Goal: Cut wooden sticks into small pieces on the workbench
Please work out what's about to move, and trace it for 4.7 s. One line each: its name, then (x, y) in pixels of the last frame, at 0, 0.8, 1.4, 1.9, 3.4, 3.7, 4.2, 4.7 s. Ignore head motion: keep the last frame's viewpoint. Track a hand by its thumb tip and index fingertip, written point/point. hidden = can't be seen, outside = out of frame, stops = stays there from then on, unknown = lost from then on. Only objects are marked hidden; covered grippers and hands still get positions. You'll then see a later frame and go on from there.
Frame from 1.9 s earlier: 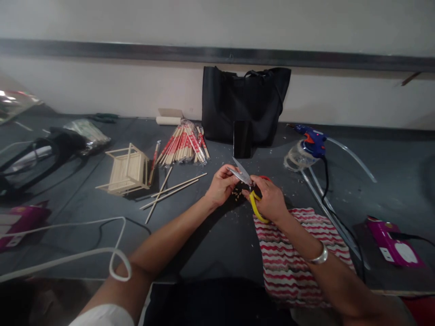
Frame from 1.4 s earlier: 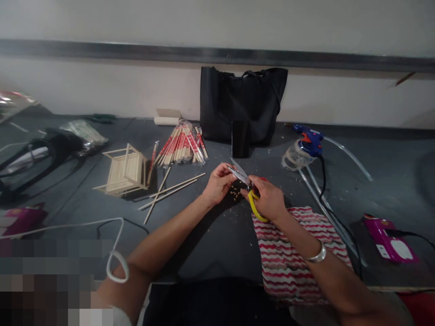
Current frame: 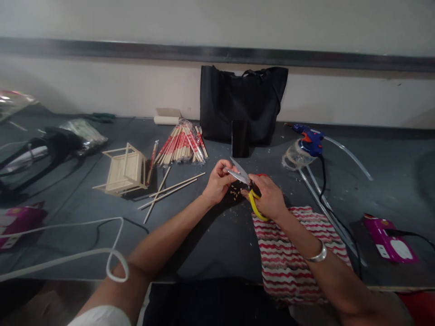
scissors with yellow and red handles: (251, 186) (251, 186) (251, 186) (252, 185) (259, 178) (260, 178) (259, 177) (258, 183)
left hand: (241, 178)/(229, 169) (243, 179)/(229, 171) (242, 177)/(229, 170) (244, 180)/(231, 172) (226, 180)/(231, 179) (228, 179)/(231, 179) (231, 187)/(232, 189) (240, 172)/(235, 173)
right hand: (243, 188)/(244, 177) (244, 187)/(244, 177) (246, 187)/(246, 176) (248, 188)/(246, 177) (249, 178)/(253, 171) (249, 178)/(253, 171) (249, 178)/(252, 171) (250, 184)/(250, 172)

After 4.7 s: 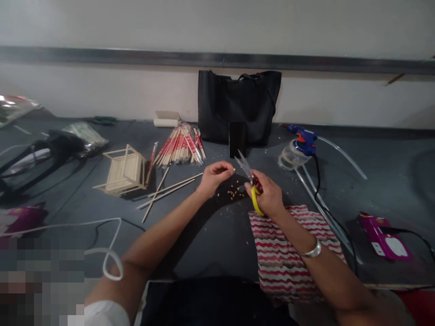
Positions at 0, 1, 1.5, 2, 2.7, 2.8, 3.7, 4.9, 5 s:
left hand: (236, 172)/(232, 173) (241, 175)/(236, 173) (241, 175)/(236, 173) (237, 176)/(235, 175) (238, 173)/(234, 173) (240, 174)/(236, 174) (233, 187)/(234, 188) (242, 173)/(237, 176) (242, 173)/(236, 175)

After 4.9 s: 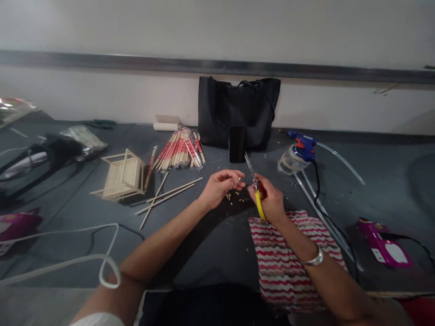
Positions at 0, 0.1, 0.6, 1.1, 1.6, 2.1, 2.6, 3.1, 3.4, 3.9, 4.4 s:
scissors with yellow and red handles: (256, 185) (254, 186) (251, 190) (251, 188) (251, 189) (250, 189) (250, 191) (250, 192) (252, 190) (258, 184) (258, 182)
left hand: (242, 179)/(237, 181) (242, 178)/(236, 180) (235, 174)/(229, 170) (238, 176)/(231, 172) (238, 178)/(228, 171) (239, 179)/(227, 172) (239, 180)/(227, 174) (240, 181)/(226, 175) (241, 181)/(227, 174) (224, 172)/(223, 168) (225, 183)/(228, 184)
right hand: (249, 187)/(250, 175) (248, 187)/(248, 176) (249, 191)/(243, 177) (252, 191)/(245, 173) (253, 192)/(245, 175) (251, 193)/(243, 174) (251, 194)/(241, 177) (251, 195)/(242, 181) (250, 191)/(246, 180) (252, 185)/(252, 175) (252, 185)/(252, 176)

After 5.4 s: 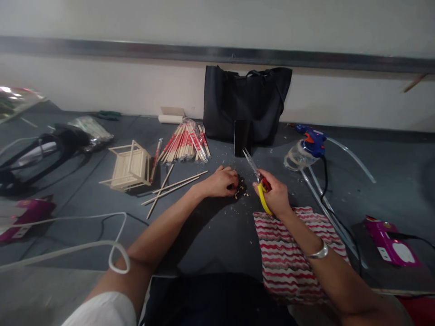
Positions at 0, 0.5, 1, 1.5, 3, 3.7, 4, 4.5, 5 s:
left hand: (234, 191)/(231, 191) (241, 177)/(237, 177) (242, 167)/(235, 167) (246, 170)/(240, 168) (246, 169)/(239, 169) (245, 167)/(241, 165) (246, 169)/(243, 167) (246, 169)/(240, 171) (236, 192)/(239, 195)
right hand: (255, 183)/(253, 172) (254, 182)/(253, 171) (253, 187)/(248, 173) (256, 187)/(249, 170) (258, 186)/(252, 173) (257, 188)/(250, 172) (257, 187)/(251, 171) (258, 186)/(252, 172) (263, 181)/(262, 174)

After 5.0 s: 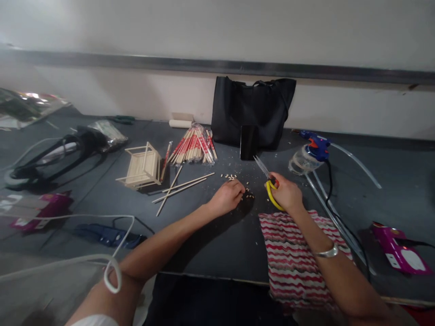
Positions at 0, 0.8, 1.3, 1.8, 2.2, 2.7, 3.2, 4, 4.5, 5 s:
scissors with yellow and red handles: (271, 181) (280, 186) stops
blue pipe cutter: (111, 236) (111, 236) (126, 219) (216, 199) (257, 190) (242, 174) (242, 175) (248, 172) (292, 172) (270, 181)
pair of wooden sticks: (184, 187) (184, 187) (184, 187) (184, 187) (184, 187) (184, 187) (184, 187) (184, 187) (184, 187) (168, 194)
left hand: (242, 194)/(244, 197) (111, 239)/(142, 231) (116, 230)/(130, 231) unknown
right hand: (268, 184)/(266, 178) (281, 192)/(279, 183) (280, 194)/(279, 184) (255, 194)/(248, 191) (260, 192)/(252, 199) (252, 195)/(250, 199) (253, 191)/(251, 190) (241, 209)/(263, 170) (269, 185)/(271, 175) (257, 191)/(262, 178)

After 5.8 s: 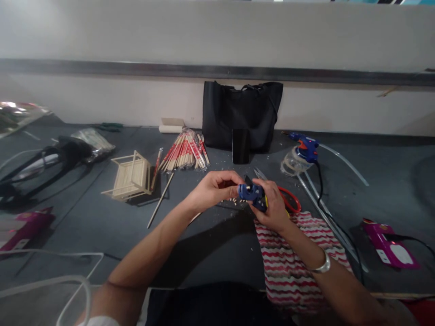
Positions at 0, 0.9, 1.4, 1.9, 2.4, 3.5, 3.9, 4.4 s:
blue pipe cutter: (253, 194) (252, 198) (250, 187) (250, 189) (250, 189) (255, 183) stops
pair of wooden sticks: (196, 216) (194, 219) hidden hidden hidden (229, 182) (204, 216) hidden
left hand: (249, 193)/(245, 191) (247, 198)/(240, 200) (245, 186)/(237, 187) (244, 186)/(237, 189) (240, 185)/(237, 190) (237, 179)/(236, 182) (240, 175)/(236, 179) (249, 185)/(244, 188)
right hand: (250, 202)/(250, 181) (261, 203)/(254, 181) (255, 197)/(253, 192) (251, 199)/(254, 200) (251, 199)/(255, 200) (255, 192)/(259, 194) (255, 192)/(258, 188) (258, 194)/(256, 182)

